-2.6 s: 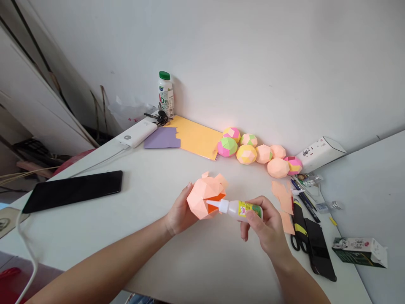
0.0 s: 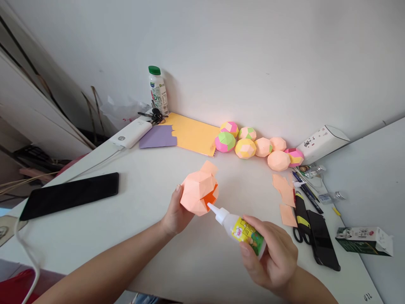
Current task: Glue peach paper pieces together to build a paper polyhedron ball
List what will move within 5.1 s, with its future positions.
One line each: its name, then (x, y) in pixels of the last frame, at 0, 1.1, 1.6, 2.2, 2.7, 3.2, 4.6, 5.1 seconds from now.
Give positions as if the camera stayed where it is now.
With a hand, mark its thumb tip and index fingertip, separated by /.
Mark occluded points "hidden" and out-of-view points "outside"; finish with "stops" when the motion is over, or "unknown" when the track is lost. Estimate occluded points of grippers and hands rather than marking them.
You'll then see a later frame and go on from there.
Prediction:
unfinished peach paper polyhedron ball: (199, 193) (195, 204) (197, 193) (192, 201) (190, 201) (193, 200) stops
glue bottle with yellow-green label: (242, 231) (273, 217) (266, 205) (251, 207) (250, 206) stops
small folded peach paper piece: (216, 192) (220, 216) (218, 204) (218, 209) (217, 208) (220, 207) stops
left hand: (182, 181)/(207, 177) (180, 181)/(212, 191) (186, 175)/(211, 171) (176, 179)/(209, 181) (174, 179)/(209, 180) (178, 179)/(214, 186) (178, 177)/(212, 184) (178, 177)/(212, 180)
right hand: (246, 238)/(244, 219) (286, 218)/(272, 204) (274, 204)/(265, 195) (256, 204)/(252, 203) (254, 205)/(251, 202) (254, 207)/(252, 202) (251, 208)/(248, 201) (249, 211)/(245, 199)

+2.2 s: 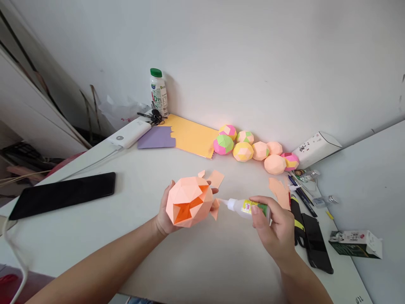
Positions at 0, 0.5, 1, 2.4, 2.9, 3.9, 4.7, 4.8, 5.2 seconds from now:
unfinished peach paper polyhedron ball: (189, 202) (188, 202) (190, 201) (189, 200) (190, 198) (190, 196) (188, 197) (188, 198) (189, 194)
glue bottle with yellow-green label: (247, 209) (246, 208) (247, 208) (244, 207) (244, 207) (243, 213) (265, 208) (261, 216) (236, 219)
left hand: (174, 180)/(207, 182) (172, 180)/(207, 181) (176, 180)/(212, 188) (177, 178)/(210, 185) (176, 178)/(210, 182) (176, 177)/(205, 177) (175, 178)/(206, 177) (174, 178)/(208, 178) (182, 177)/(204, 173)
right hand: (252, 206)/(249, 205) (250, 207)/(247, 203) (251, 208)/(248, 203) (247, 209)/(245, 203) (245, 212)/(241, 201) (248, 220)/(240, 206) (271, 205)/(264, 199) (268, 207)/(258, 204) (244, 219)/(235, 211)

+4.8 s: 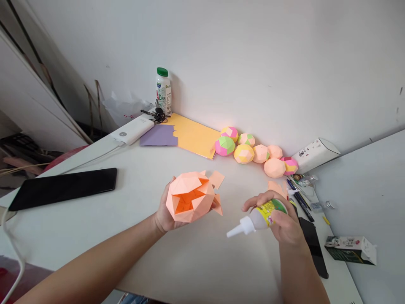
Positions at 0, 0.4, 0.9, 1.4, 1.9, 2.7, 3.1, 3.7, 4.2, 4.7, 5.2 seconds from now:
unfinished peach paper polyhedron ball: (190, 197) (191, 193) (192, 191) (193, 190) (194, 190) (189, 189) (191, 189) stops
glue bottle with yellow-green label: (262, 217) (238, 220) (237, 219) (231, 219) (231, 216) (236, 196) (231, 204) (231, 207) (247, 209) (245, 205) (247, 197)
small folded peach paper piece: (217, 205) (217, 203) (216, 201) (217, 199) (218, 198) (214, 194) (217, 197) stops
left hand: (178, 177)/(210, 178) (184, 176)/(206, 173) stops
right hand: (269, 209)/(259, 206) (246, 219)/(236, 211) (244, 219)/(236, 212) (236, 220)/(230, 212) (237, 216)/(231, 207) (245, 187)/(238, 191) (239, 194)/(233, 197) (239, 197)/(232, 200) (247, 212)/(247, 204) (245, 205)/(246, 200) (253, 192)/(250, 190)

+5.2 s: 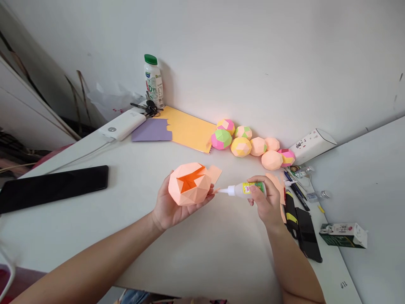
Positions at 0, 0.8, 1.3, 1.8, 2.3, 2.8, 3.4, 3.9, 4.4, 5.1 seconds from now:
glue bottle with yellow-green label: (245, 190) (245, 191) (249, 190) (243, 191) (253, 182) (249, 175) (262, 174) (232, 180) (232, 178) (233, 177)
right hand: (250, 185)/(248, 183) (249, 185)/(248, 184) (256, 180)/(250, 183) (248, 184)/(244, 186) (264, 174)/(252, 176) (252, 176)/(250, 175) (262, 180)/(259, 171) (233, 186)/(230, 176) (235, 185)/(232, 174) (238, 184)/(233, 172)

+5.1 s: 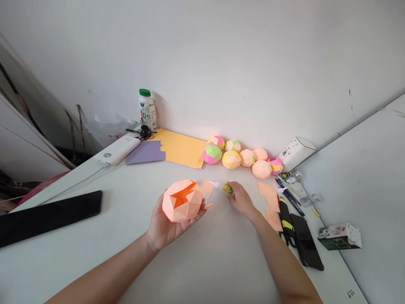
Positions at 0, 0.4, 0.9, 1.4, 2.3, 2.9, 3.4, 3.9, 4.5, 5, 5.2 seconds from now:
unfinished peach paper polyhedron ball: (183, 201) (183, 201) (183, 201) (183, 201) (188, 215) (182, 208) (184, 207) (183, 208) (187, 210) stops
glue bottle with yellow-green label: (225, 188) (225, 188) (235, 188) (238, 183) stops
small folded peach paper piece: (209, 206) (209, 206) (209, 207) (209, 206) (213, 219) (213, 211) (211, 210) (211, 212) stops
left hand: (175, 191)/(195, 187) (175, 190)/(194, 188) (176, 190)/(195, 189) (175, 190)/(195, 188) (177, 194)/(204, 202) (171, 190)/(194, 192) (171, 190)/(193, 187) (173, 190)/(197, 187) (176, 191)/(200, 196) stops
right hand: (231, 195)/(225, 184) (227, 194)/(224, 183) (232, 189)/(232, 184) (233, 188)/(236, 188) (213, 212)/(217, 222) (216, 208)/(218, 214) (217, 208)/(218, 213) (214, 209)/(214, 213) (210, 213)/(213, 216) stops

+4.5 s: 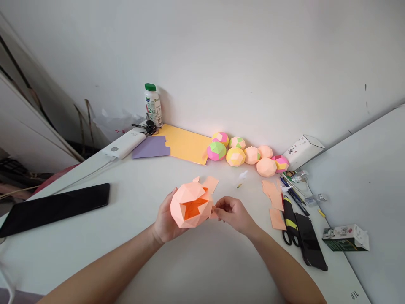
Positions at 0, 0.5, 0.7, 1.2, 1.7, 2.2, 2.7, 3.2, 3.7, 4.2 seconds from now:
unfinished peach paper polyhedron ball: (191, 205) (191, 206) (192, 207) (182, 196) (183, 202) (186, 202) (188, 201) (204, 214) stops
small folded peach paper piece: (215, 213) (215, 210) (215, 210) (220, 203) (213, 209) (212, 210) (213, 206) (229, 205) (219, 215) (220, 214)
left hand: (181, 186)/(204, 192) (180, 186)/(204, 192) (180, 187)/(204, 191) (174, 184)/(194, 181) (179, 187)/(199, 191) (178, 184)/(197, 189) (178, 184)/(199, 185) (196, 195)/(218, 205) (197, 195)/(219, 211) (198, 200)/(216, 207)
right hand: (213, 209)/(216, 212) (212, 211)/(215, 212) (212, 211)/(214, 212) (228, 208)/(221, 213) (225, 213)/(216, 215) (221, 209)/(214, 215) (221, 205)/(215, 208) (231, 208)/(228, 213) (218, 214)/(218, 221) (220, 212)/(220, 218)

